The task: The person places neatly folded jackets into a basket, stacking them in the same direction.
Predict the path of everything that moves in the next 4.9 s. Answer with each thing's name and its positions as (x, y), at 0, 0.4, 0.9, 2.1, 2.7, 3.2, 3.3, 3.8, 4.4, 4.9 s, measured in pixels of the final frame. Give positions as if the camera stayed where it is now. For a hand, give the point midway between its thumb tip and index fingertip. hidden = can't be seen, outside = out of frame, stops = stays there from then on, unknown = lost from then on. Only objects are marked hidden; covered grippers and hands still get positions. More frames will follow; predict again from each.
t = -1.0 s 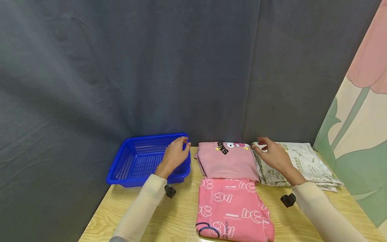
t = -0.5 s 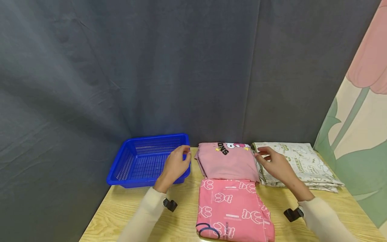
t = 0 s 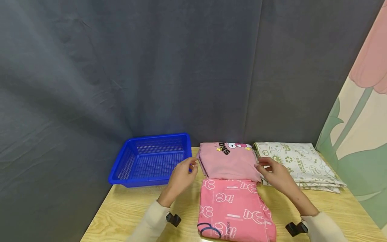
bright pink bunny-print garment: (235, 209) (235, 209) (235, 209) (234, 209) (234, 209) (233, 205) (232, 204) (231, 193) (230, 181) (226, 173)
left hand: (201, 162) (206, 174) (206, 182) (214, 193) (216, 190) (214, 184) (213, 182) (210, 174) (209, 164) (210, 163)
right hand: (261, 163) (261, 172) (263, 185) (256, 200) (256, 195) (256, 188) (256, 188) (260, 181) (259, 171) (251, 169)

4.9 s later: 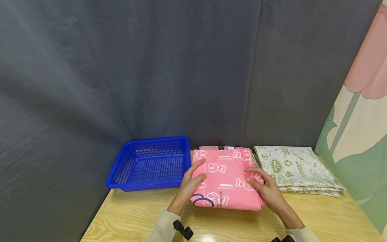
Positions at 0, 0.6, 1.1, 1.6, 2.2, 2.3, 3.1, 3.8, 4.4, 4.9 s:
bright pink bunny-print garment: (226, 177) (220, 170) (209, 161) (198, 156) (189, 153) (188, 153) (172, 151) (160, 154) (156, 159) (156, 162)
left hand: (210, 167) (204, 161) (196, 154) (187, 151) (178, 148) (177, 147) (162, 149) (151, 151) (148, 156) (148, 161)
right hand: (250, 173) (243, 165) (230, 156) (220, 152) (211, 148) (209, 148) (193, 146) (182, 148) (177, 155) (177, 159)

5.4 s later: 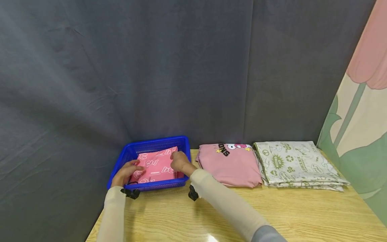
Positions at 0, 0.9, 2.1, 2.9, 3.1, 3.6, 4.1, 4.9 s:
left hand: (146, 165) (148, 156) (171, 147) (196, 147) (202, 148) (211, 153) (211, 159) (205, 162)
right hand: (177, 162) (182, 153) (215, 144) (242, 143) (247, 144) (255, 152) (256, 160) (253, 162)

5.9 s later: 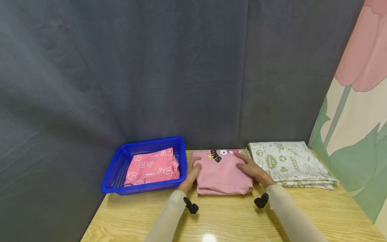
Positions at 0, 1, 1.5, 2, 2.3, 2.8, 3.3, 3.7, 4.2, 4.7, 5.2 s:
light pink cartoon sweatshirt: (222, 172) (223, 169) (227, 165) (229, 161) (226, 158) (222, 155) (216, 154) (208, 153) (197, 153) (189, 153) (180, 154)
left hand: (206, 161) (207, 159) (209, 155) (210, 151) (208, 148) (203, 145) (197, 143) (190, 143) (181, 144) (172, 144) (164, 145)
right hand: (240, 159) (241, 156) (245, 152) (248, 147) (247, 145) (243, 142) (237, 140) (230, 140) (221, 140) (212, 140) (204, 140)

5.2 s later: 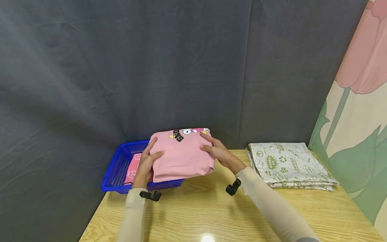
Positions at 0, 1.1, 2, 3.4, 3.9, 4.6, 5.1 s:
light pink cartoon sweatshirt: (181, 154) (165, 156) (151, 158) (154, 163) stops
left hand: (164, 144) (149, 147) (136, 151) (136, 157) (138, 155) (148, 152) (166, 148)
right hand: (205, 140) (189, 142) (177, 146) (183, 154) (184, 153) (192, 149) (206, 146)

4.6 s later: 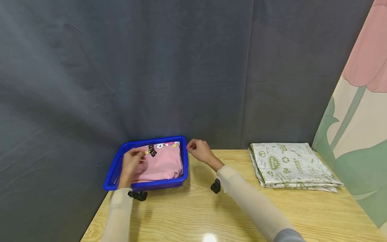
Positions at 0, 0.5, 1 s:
left hand: (148, 151) (166, 148) (185, 147)
right hand: (193, 149) (207, 146) (225, 145)

